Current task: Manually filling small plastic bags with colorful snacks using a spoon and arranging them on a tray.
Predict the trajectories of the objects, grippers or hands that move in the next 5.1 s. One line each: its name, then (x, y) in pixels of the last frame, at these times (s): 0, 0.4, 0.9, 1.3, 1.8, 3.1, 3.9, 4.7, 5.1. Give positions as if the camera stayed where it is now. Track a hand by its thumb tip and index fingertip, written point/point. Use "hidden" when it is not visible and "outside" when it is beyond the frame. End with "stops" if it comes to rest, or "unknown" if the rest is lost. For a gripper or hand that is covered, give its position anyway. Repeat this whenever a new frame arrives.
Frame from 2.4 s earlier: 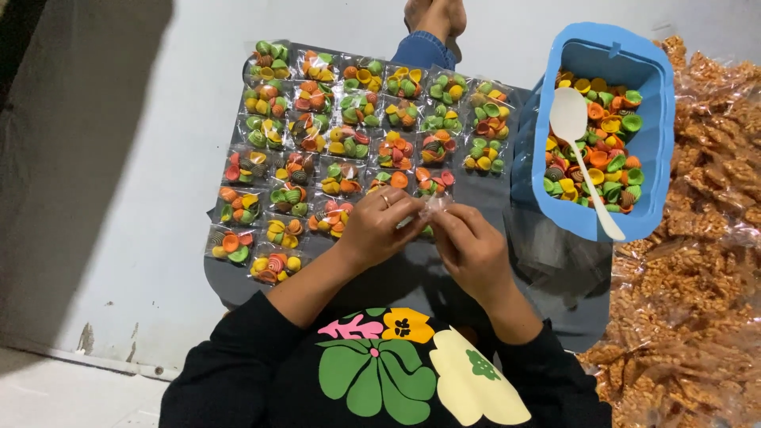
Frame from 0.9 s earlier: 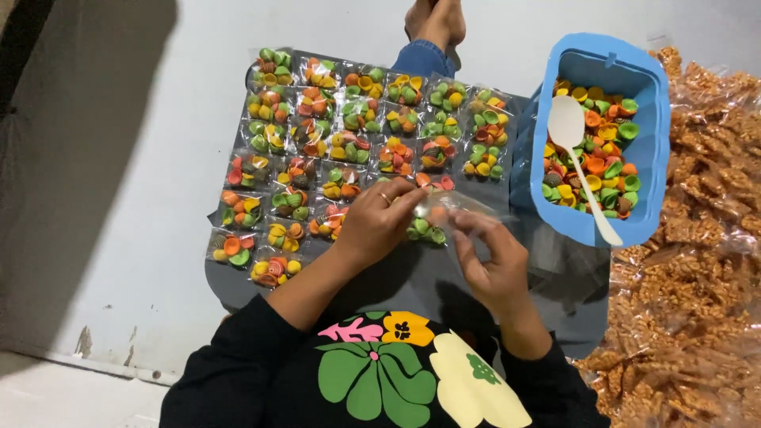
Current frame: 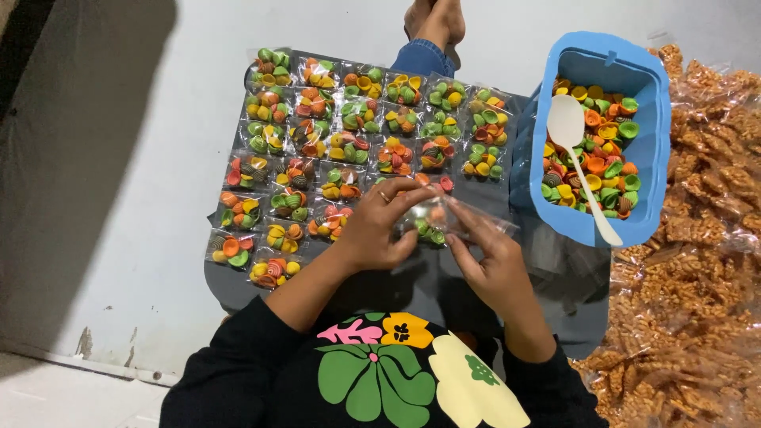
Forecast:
white plastic spoon: (577, 163) (577, 163) (577, 163) (577, 163) (568, 168) (603, 151) (602, 164) (596, 166) (612, 171)
small clear plastic bag: (458, 219) (448, 235) (449, 223) (432, 195) (451, 212) (436, 209) stops
left hand: (417, 225)/(435, 191) (435, 261)/(449, 206) (426, 242)/(446, 204) (406, 213)/(441, 193) (430, 211)/(467, 211) (413, 196)/(452, 194) stops
right hand: (448, 239)/(448, 204) (444, 259)/(438, 224) (458, 254)/(459, 215) (556, 246)/(585, 203) (587, 258)/(582, 220) (638, 194)/(632, 176) (664, 204)/(661, 186) (656, 197)/(654, 183) (706, 214)/(695, 197)

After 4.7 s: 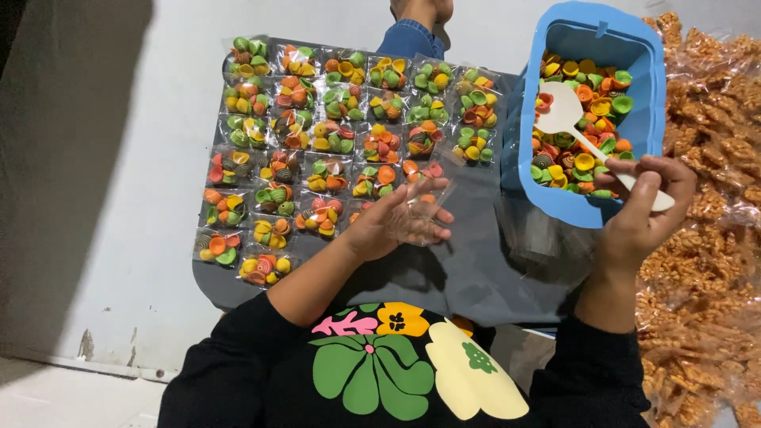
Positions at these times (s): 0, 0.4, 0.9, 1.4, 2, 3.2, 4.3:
white plastic spoon: (590, 144) (607, 149) (613, 175) (533, 207) (701, 265) (565, 265) (559, 262)
small clear plastic bag: (429, 200) (431, 197) (433, 198) (430, 205) (418, 203) (463, 223) (464, 213)
left hand: (402, 187)/(444, 181) (403, 185)/(444, 181) (413, 194)/(438, 176) (416, 198)/(436, 178) (395, 188)/(442, 183) (416, 196)/(446, 188) (424, 235)/(440, 177)
right hand: (653, 174)/(651, 159) (706, 190)/(694, 172) (736, 226)/(727, 203) (623, 251)/(627, 226) (594, 320)/(593, 319) (505, 234)/(485, 228) (502, 231)/(493, 224)

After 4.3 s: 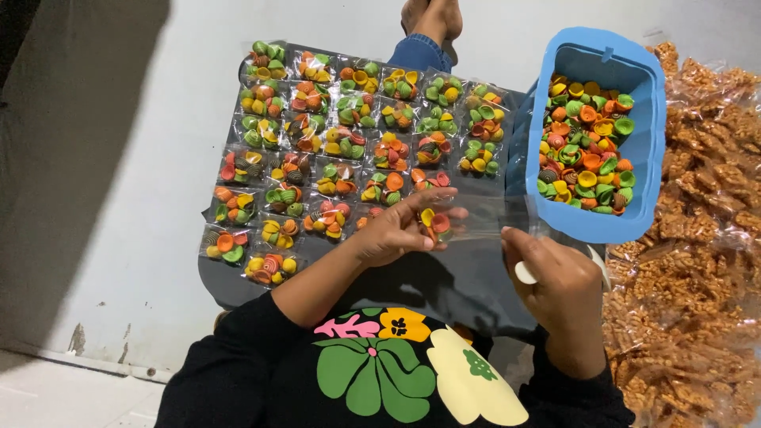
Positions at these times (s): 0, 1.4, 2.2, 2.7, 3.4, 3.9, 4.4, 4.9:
white plastic spoon: (568, 269) (633, 189) (610, 141) (602, 157) (638, 195) (561, 217) (632, 183) (605, 178)
small clear plastic bag: (473, 221) (445, 191) (448, 185) (443, 186) stops
left hand: (432, 241)/(449, 186) (417, 204)/(424, 175) (413, 199)/(425, 171) (420, 205)/(425, 176) (415, 198)/(426, 176) (416, 200)/(424, 179) (415, 213)/(421, 176) (410, 192)/(418, 175)
right hand: (510, 239)/(502, 232) (718, 226)/(698, 207) (657, 166)/(642, 164) (672, 178)/(654, 185) (735, 228)/(710, 231) (645, 257)/(625, 257) (690, 239)/(676, 236) (653, 202)/(628, 200)

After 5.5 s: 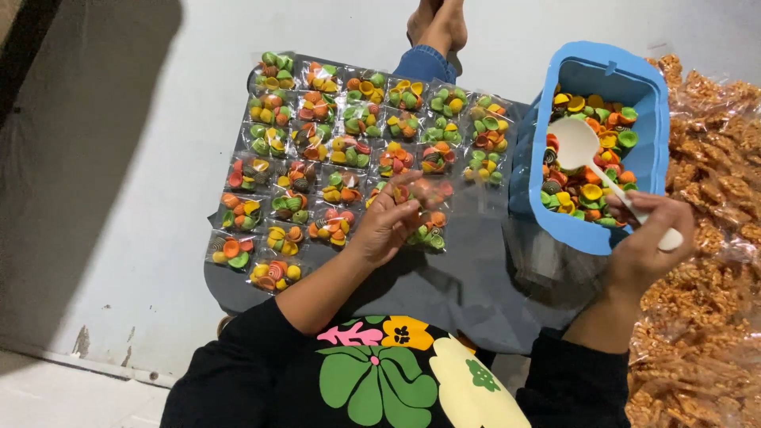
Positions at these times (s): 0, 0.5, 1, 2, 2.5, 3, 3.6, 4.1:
white plastic spoon: (602, 176) (612, 183) (635, 190) (610, 195) (476, 172) (502, 168) (711, 191) (605, 187)
left hand: (415, 207)/(415, 174) (412, 205)/(413, 170) (399, 187)/(412, 171) (405, 202)/(414, 171) (373, 181)/(410, 168) (375, 181)/(420, 170) (381, 185)/(412, 171) (384, 186)/(415, 171)
right hand: (664, 199)/(641, 200) (694, 215)/(662, 217) (708, 223)/(688, 225) (675, 269)/(654, 275) (441, 230)/(412, 222) (438, 232)/(426, 219) (737, 267)/(734, 238) (664, 204)/(643, 198)

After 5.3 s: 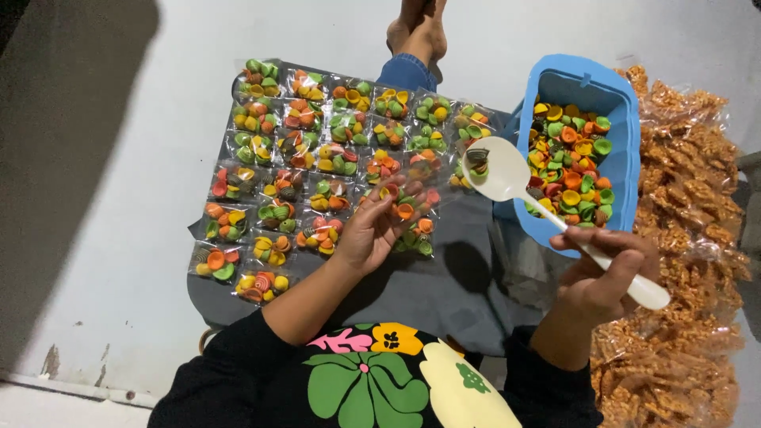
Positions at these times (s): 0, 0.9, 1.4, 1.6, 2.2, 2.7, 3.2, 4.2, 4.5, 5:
white plastic spoon: (542, 210) (574, 198) (567, 190) stops
small clear plastic bag: (419, 188) (414, 184) (394, 181) (380, 174) (378, 173) (427, 211) (373, 209) (413, 210) (415, 193) (417, 193)
left hand: (389, 196)/(400, 178) (380, 211)/(386, 184) (361, 207)/(352, 190) (351, 198)/(346, 188) (364, 198)/(358, 184) (419, 235)/(410, 193) (384, 197)/(375, 195) (408, 221)/(399, 214) (408, 216)/(405, 191) (404, 211)/(406, 195)
right hand: (636, 254)/(611, 238) (580, 235)/(611, 206) (486, 234)/(507, 231) (484, 229)/(506, 227) (447, 234)/(483, 191) (448, 211)/(426, 203) (442, 222)/(473, 206) (407, 229)/(426, 183) (416, 215)/(419, 205) (427, 208)/(429, 203)

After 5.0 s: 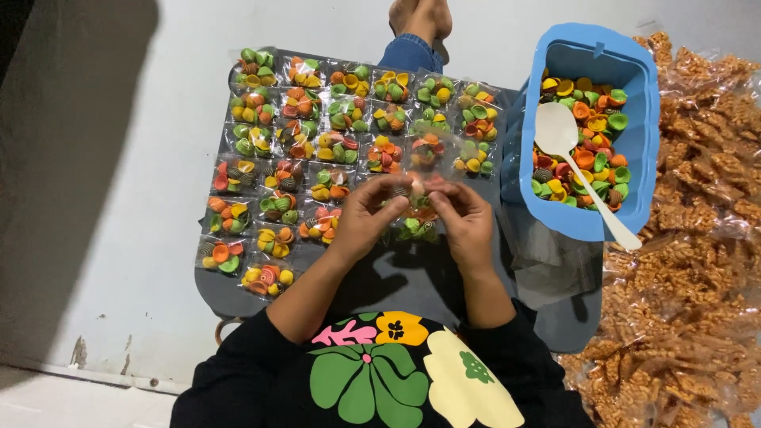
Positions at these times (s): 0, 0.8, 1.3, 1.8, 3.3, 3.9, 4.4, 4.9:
small clear plastic bag: (421, 181) (418, 168) (423, 182) (438, 200) (419, 196) (414, 186) (406, 187) (399, 191)
left hand: (408, 200)/(410, 183) (389, 184)/(401, 172) (399, 195)/(413, 180) (412, 214)/(424, 195) (393, 191)/(405, 185) (390, 186)/(399, 177) (377, 183)/(389, 179) (375, 181)/(382, 174)
right hand: (432, 195)/(434, 190) (455, 213)/(485, 175) (438, 226)/(452, 191) (445, 217)/(446, 201) (438, 214)/(461, 175) (420, 219)/(459, 180) (485, 234)/(519, 214) (597, 252)/(654, 225)

